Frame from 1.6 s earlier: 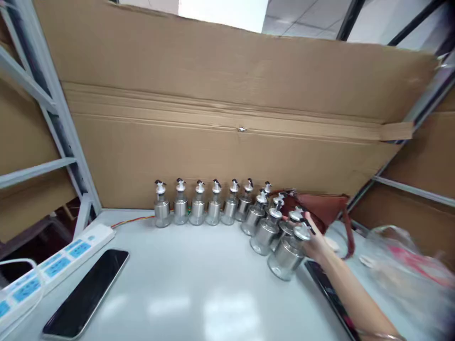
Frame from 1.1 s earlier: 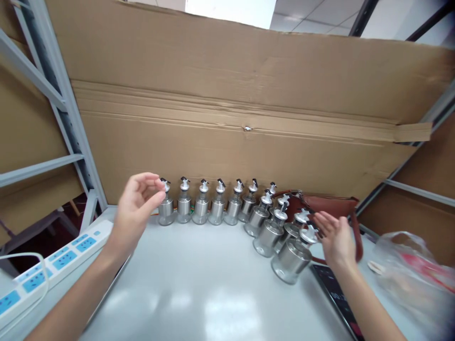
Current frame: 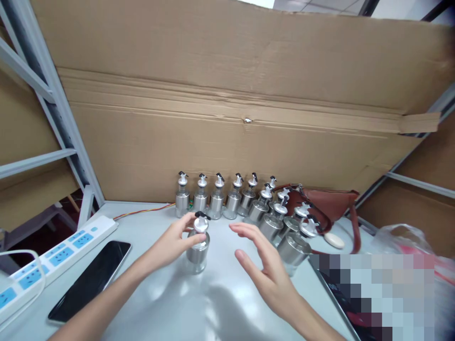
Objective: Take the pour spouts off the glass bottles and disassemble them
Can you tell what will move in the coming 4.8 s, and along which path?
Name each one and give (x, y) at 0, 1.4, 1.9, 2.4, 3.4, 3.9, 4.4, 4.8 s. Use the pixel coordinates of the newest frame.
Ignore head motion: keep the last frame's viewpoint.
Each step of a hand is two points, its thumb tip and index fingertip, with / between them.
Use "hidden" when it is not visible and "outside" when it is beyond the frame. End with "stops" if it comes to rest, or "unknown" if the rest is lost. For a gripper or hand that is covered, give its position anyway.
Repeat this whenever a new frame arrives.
glass bottle with steel sleeve: (198, 251) (209, 275) (209, 275) (212, 275) (217, 282) (213, 280) (213, 279) (173, 220)
silver pour spout: (201, 224) (223, 251) (224, 251) (225, 252) (219, 244) (221, 232) (222, 217) (227, 224)
black spout lever: (202, 215) (226, 242) (227, 242) (228, 243) (220, 232) (220, 219) (222, 207) (227, 215)
round black rubber stopper: hidden hidden hidden hidden hidden (219, 246) (222, 230) (228, 235)
right hand: (237, 249)/(231, 233) (219, 260)/(209, 247) (221, 260)/(211, 251) (224, 262)/(215, 250) (222, 248)/(212, 250) (228, 233)/(212, 236) (231, 216)/(214, 222) (231, 220)/(222, 227)

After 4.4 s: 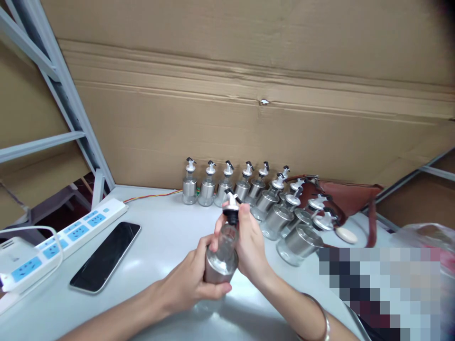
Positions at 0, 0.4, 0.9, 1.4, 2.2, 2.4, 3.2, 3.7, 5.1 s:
glass bottle with steel sleeve: (220, 264) (180, 205) (172, 190) (175, 187) stops
silver pour spout: (231, 205) (235, 212) (238, 218) (228, 228) (214, 256) (211, 267) (220, 295) (213, 261) (201, 255)
black spout lever: (232, 194) (236, 203) (235, 208) (228, 218) (215, 241) (214, 251) (217, 242) (224, 238) (227, 231)
small black spout cap: hidden hidden hidden hidden hidden hidden (221, 275) (212, 244) (201, 242)
round black rubber stopper: (231, 218) (236, 223) (240, 227) (229, 238) (213, 266) (208, 278) (209, 273) (210, 271) (198, 264)
left hand: (227, 287)/(218, 251) (190, 214)/(177, 195) (179, 191)/(166, 180) (180, 198)/(168, 185) (223, 277)/(220, 262) (224, 285)/(216, 273) (223, 305)/(214, 310) (216, 270)/(214, 264) (204, 264)/(202, 261)
right hand: (242, 203)/(222, 210) (240, 208)/(229, 215) (245, 211)/(239, 211) (230, 226)/(232, 223) (218, 252)/(212, 242) (214, 263)/(205, 242) (225, 242)/(218, 244) (231, 237)/(224, 240) (230, 243)/(224, 237)

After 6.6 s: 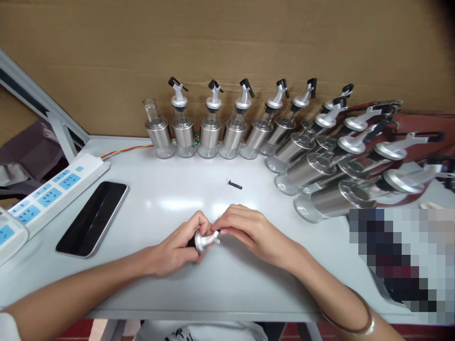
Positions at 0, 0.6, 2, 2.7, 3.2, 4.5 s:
silver pour spout: (205, 241) (204, 245) (204, 233) (203, 220) (202, 216) (250, 200)
small black spout cap: (217, 231) hidden (234, 207) hidden hidden (236, 210)
round black rubber stopper: (193, 243) (192, 245) (192, 234) (196, 228) (197, 225) (182, 194)
left hand: (201, 256)/(200, 238) (202, 258)/(199, 240) (203, 247)/(206, 237) (209, 236)/(206, 216) (206, 227)/(203, 220) (177, 193)/(177, 200)
right hand: (221, 232)/(211, 235) (225, 227)/(212, 237) (242, 209)/(235, 212) (247, 210)/(238, 214) (239, 210)/(236, 201) (255, 192)/(260, 218)

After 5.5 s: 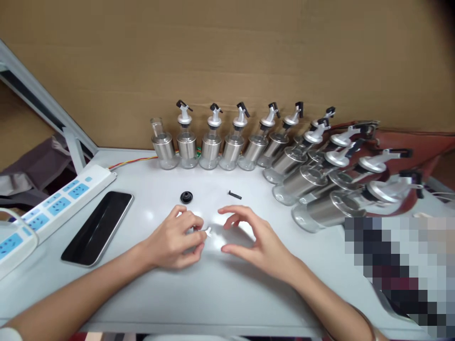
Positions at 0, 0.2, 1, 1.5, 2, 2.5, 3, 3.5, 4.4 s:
left hand: (199, 237)/(205, 239) (190, 228)/(196, 233) (198, 256)/(206, 263) (188, 236)/(204, 229) (186, 236)/(204, 228) (194, 231)/(204, 227) (194, 235)/(205, 229) (197, 240)/(196, 244) (197, 242)/(193, 246)
right hand: (221, 247)/(221, 215) (230, 228)/(232, 201) (251, 215)/(241, 215) (244, 223)/(237, 225) (239, 223)/(235, 226) (236, 224)/(234, 224) (208, 186)/(204, 177) (167, 109)/(160, 84) (168, 119)/(161, 114)

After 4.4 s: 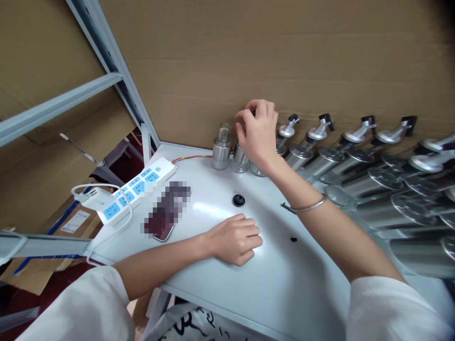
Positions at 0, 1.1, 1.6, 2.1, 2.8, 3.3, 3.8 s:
glass bottle with steel sleeve: (241, 156) (244, 155) (241, 165) (266, 175) (284, 296) (274, 293) (306, 290)
silver pour spout with black lever: (251, 116) (254, 120) (252, 123) (313, 130) (341, 295) (330, 292) outside
left hand: (251, 246)/(246, 248) (249, 245)/(246, 248) (249, 243)/(249, 247) (250, 231)/(253, 223) (296, 326)/(301, 264) outside/(306, 279) outside/(321, 265)
right hand: (240, 124)/(233, 118) (247, 127)/(254, 101) (245, 131)/(253, 104) (296, 146)/(323, 108) (352, 336)/(346, 267) outside/(318, 298) unknown

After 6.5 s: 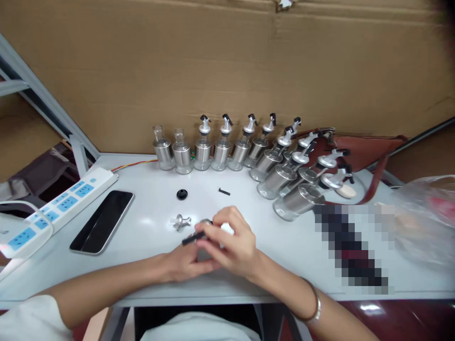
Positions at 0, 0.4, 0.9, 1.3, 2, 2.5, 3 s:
silver pour spout with black lever: (201, 232) (208, 217) (214, 217) (212, 219) (212, 235) (215, 241) (217, 246)
left hand: (224, 260)/(218, 248) (211, 225)/(213, 231) (215, 229)/(212, 240) (216, 237)/(216, 228) (222, 245)/(210, 247) (224, 251)/(211, 251) (226, 259)/(209, 258)
right hand: (197, 242)/(195, 230) (214, 218)/(216, 226) (217, 221)/(212, 202) (216, 229)/(210, 207) (214, 226)/(207, 219) (216, 228)/(208, 224) (216, 231)/(209, 225)

